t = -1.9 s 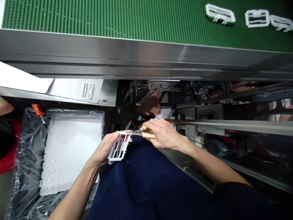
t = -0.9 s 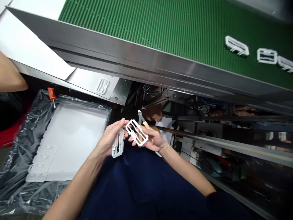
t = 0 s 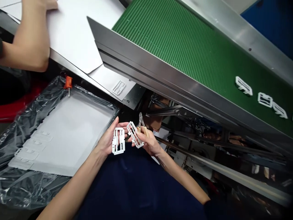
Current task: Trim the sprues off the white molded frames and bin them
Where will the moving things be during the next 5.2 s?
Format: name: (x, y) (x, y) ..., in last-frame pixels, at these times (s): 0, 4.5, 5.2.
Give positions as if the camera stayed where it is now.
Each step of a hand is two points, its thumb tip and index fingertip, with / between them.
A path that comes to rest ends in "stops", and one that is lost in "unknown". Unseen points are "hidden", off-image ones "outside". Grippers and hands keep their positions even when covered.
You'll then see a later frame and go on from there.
white molded plastic frame: (119, 141) (260, 188) outside
left hand: (120, 119)/(129, 124) (284, 193)/(271, 192) outside

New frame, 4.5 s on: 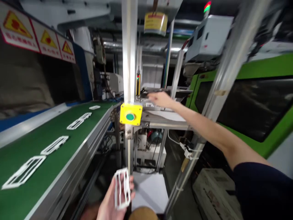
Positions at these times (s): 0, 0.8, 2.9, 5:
white molded plastic frame: (122, 189) (156, 146) hidden hidden
left hand: (119, 176)/(125, 169) (158, 141)/(157, 139) (117, 213)/(123, 217) outside
right hand: (152, 102)/(149, 105) (164, 160)/(156, 147) (133, 139)/(122, 128) outside

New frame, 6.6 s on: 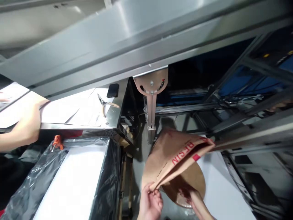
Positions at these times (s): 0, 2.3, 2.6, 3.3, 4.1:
left hand: (154, 182)/(155, 187) outside unknown

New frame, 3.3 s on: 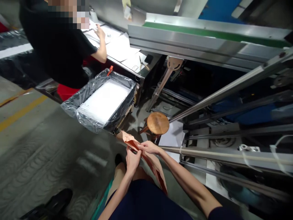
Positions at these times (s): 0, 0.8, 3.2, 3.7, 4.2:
brown paper resin sack: (146, 159) (140, 160) hidden hidden (147, 162)
left hand: (139, 150)/(132, 146) (123, 149)/(119, 141) unknown
right hand: (139, 146)/(144, 151) (135, 135)/(132, 137) unknown

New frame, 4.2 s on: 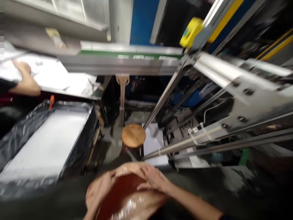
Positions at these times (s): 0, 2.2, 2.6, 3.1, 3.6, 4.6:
brown paper resin sack: (128, 194) (107, 212) (118, 205) (124, 205) (124, 201) (121, 173)
right hand: (140, 185)/(140, 169) (147, 185)/(150, 187) (149, 184)/(150, 187) (156, 185)/(158, 188) (150, 177)/(151, 181) (149, 171)/(148, 169)

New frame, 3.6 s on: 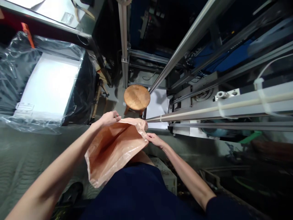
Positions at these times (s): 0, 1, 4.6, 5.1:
brown paper resin sack: (116, 150) (117, 128) (110, 151) (111, 156)
right hand: (144, 137)/(146, 140) (145, 132)/(144, 129) unknown

